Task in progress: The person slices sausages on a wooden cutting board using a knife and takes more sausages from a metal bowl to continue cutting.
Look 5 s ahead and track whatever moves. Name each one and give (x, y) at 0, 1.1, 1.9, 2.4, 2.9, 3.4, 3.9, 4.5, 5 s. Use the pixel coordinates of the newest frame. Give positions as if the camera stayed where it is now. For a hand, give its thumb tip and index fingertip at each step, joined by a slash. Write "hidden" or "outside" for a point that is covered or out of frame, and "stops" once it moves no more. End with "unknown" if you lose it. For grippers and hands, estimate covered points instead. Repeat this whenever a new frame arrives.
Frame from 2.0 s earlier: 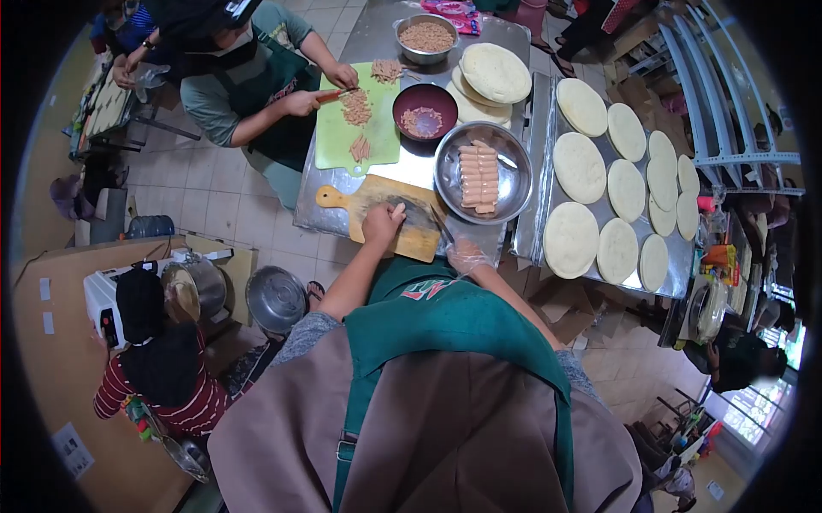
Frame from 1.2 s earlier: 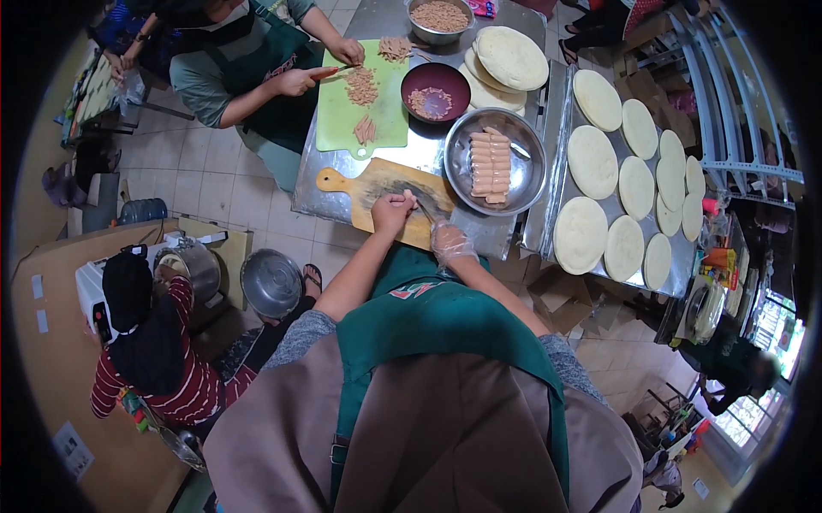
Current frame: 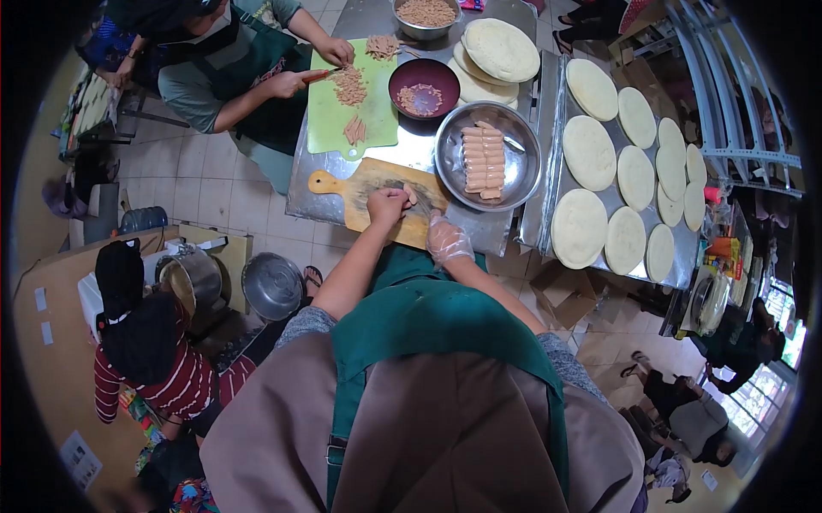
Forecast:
kitchen knife: (428, 209) (416, 204) (417, 207) (414, 204) (417, 205) (432, 229) (436, 218) (411, 194) (428, 216)
pink sausage piece: (410, 195) (411, 196) (408, 202) (408, 200) (409, 197) (410, 199) (410, 195) (404, 210) (407, 203)
left hand: (407, 194)/(406, 196) (407, 192)/(406, 196) (405, 197)/(408, 199) (404, 198)/(406, 197) (411, 203)/(408, 195) (413, 204)/(408, 198) (415, 197)/(404, 197) (407, 214)/(402, 212) (407, 210)/(400, 205)
right hand: (435, 228)/(437, 224) (419, 217)/(423, 213) (429, 232)/(432, 228) (421, 223)/(425, 218) (420, 223)/(423, 212) (443, 256)/(447, 250) (443, 228)/(453, 226) (418, 208)/(421, 203) (440, 232)/(446, 230)

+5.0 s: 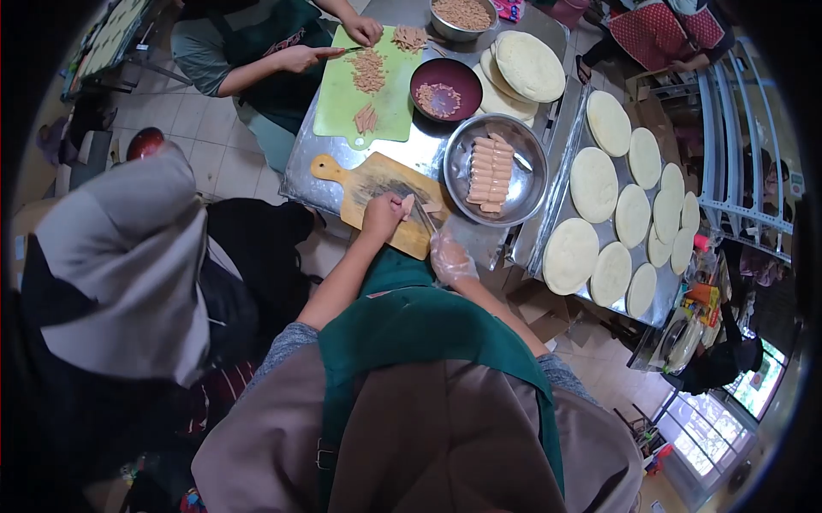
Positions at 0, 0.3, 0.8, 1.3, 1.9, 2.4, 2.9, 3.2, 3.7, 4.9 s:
left hand: (406, 211)/(399, 205) (408, 206)/(402, 199) (410, 216)/(402, 192) (409, 205)/(399, 188) (405, 196)/(400, 201) (405, 196)/(401, 200) (407, 204)/(405, 206) stops
right hand: (437, 239)/(442, 238) (436, 241)/(439, 243) (434, 236)/(437, 233) (429, 234)/(431, 226) (426, 235)/(428, 232) (419, 226)/(422, 222) (438, 254)/(441, 252) (443, 253)/(445, 246) (421, 232)/(424, 230) (432, 239)/(435, 234)

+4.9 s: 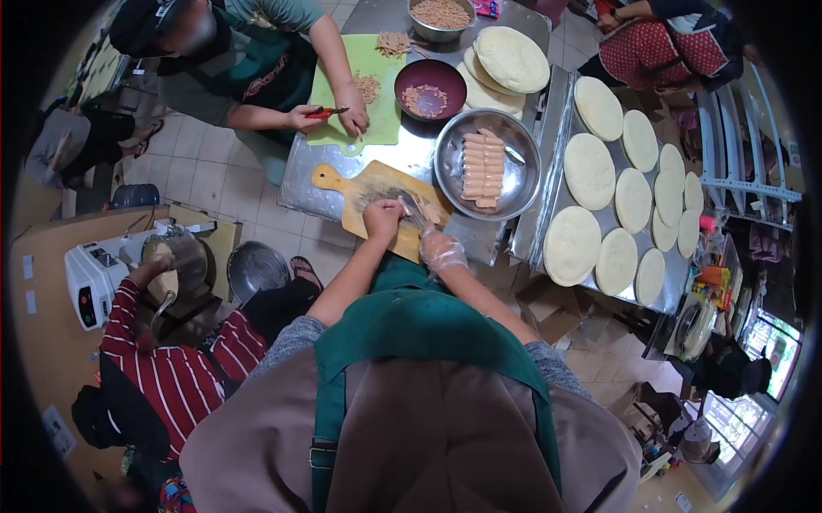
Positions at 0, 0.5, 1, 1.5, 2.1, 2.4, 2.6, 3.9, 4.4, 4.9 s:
kitchen knife: (417, 215) (414, 212) (413, 212) (421, 234) (444, 238) (457, 230) (454, 223) (452, 229) (450, 219) (437, 219)
pink sausage piece: (405, 208) (403, 208) (404, 207) (406, 210) (421, 204) stops
left hand: (400, 207)/(401, 207) (400, 207)/(400, 207) (401, 209)/(399, 207) (403, 208)/(399, 208) (425, 212)/(410, 197) (429, 208)/(415, 194) (427, 208)/(415, 192) (422, 209)/(419, 193) (430, 215)/(411, 195) (426, 208)/(415, 197)
right hand: (428, 238)/(431, 233) (421, 236)/(424, 233) (416, 235)/(420, 231) (431, 256)/(434, 255) (457, 264)/(459, 264) (469, 252)/(469, 252) (464, 247)/(464, 245) (465, 239)/(465, 237) (463, 232)/(469, 237) (445, 231)/(451, 233)

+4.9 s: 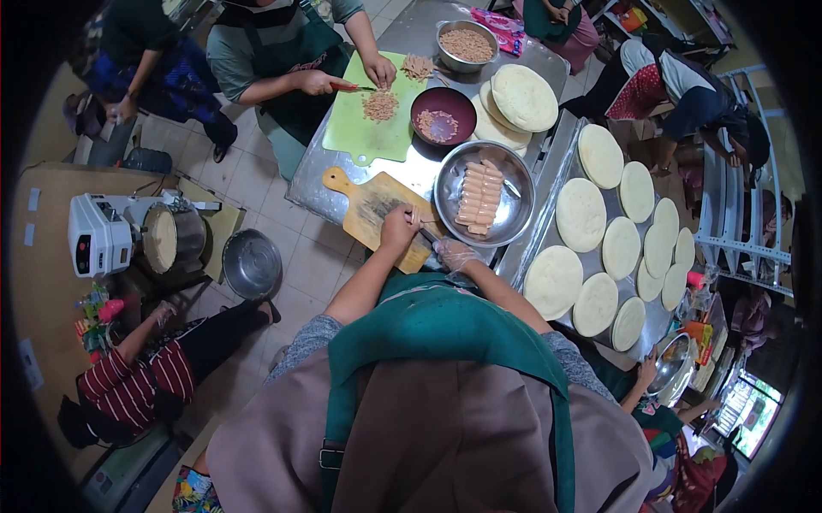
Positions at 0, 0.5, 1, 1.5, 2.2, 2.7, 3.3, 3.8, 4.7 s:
kitchen knife: (429, 237) (431, 234) (395, 201) (394, 164) (404, 186) (425, 191) (457, 229) (422, 232) (421, 232)
pink sausage piece: (415, 217) (413, 213) (383, 181) (365, 141) stops
left hand: (421, 225)/(413, 213) (417, 219)/(408, 212) (387, 177)/(381, 182) (370, 143)/(359, 135) (390, 187)/(387, 177) (374, 152)/(372, 153) (427, 221)/(426, 215) (400, 215)/(397, 216) (403, 211)/(403, 218)
right hand: (435, 250)/(440, 253) (438, 245)/(444, 252) (406, 210)/(412, 214) (406, 186)/(411, 190) (413, 201)/(414, 210) (429, 205)/(428, 221) (460, 248)/(458, 259) (428, 250)/(432, 249) (427, 254)/(430, 251)

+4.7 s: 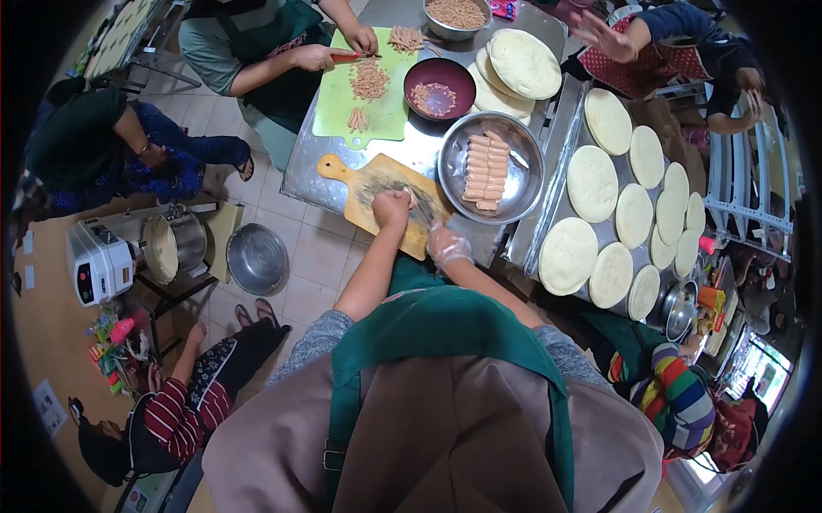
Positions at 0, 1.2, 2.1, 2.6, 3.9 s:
kitchen knife: (428, 213) (420, 204) (421, 203) (456, 230) (491, 257)
left hand: (406, 193)/(406, 200) (406, 195)/(407, 200) (406, 195)/(406, 199) (417, 191)/(407, 192) (479, 186)/(505, 170)
right hand: (436, 236)/(438, 232) (427, 217)/(431, 218) (429, 219)/(432, 218) (472, 252)/(473, 250) (489, 278)/(489, 283)

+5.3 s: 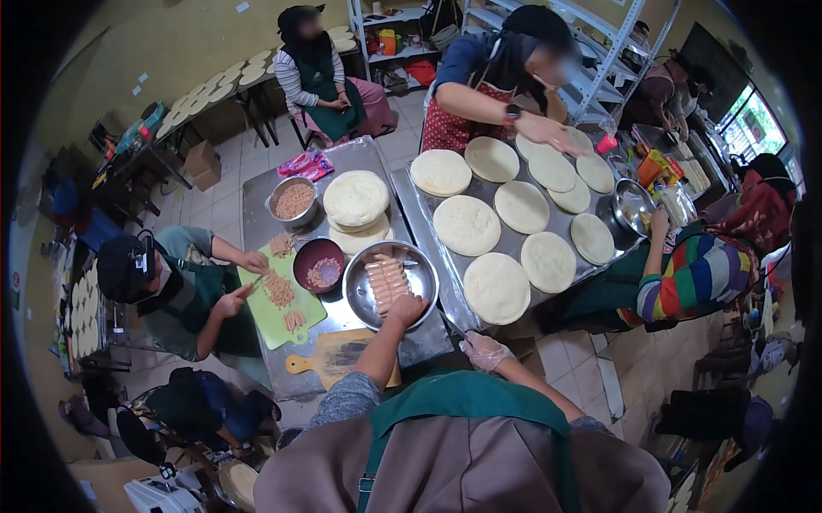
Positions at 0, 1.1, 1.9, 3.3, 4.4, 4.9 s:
kitchen knife: (456, 333) (382, 355) (370, 354) (361, 356) stops
left hand: (420, 306)/(421, 304) (338, 367)/(345, 373) (349, 359)/(345, 362) (354, 356)/(354, 357) stops
right hand: (464, 343)/(471, 344) (395, 362)/(401, 357) (384, 361)/(390, 357) (371, 367)/(374, 360) (377, 368)/(382, 365) (372, 368)/(374, 361)

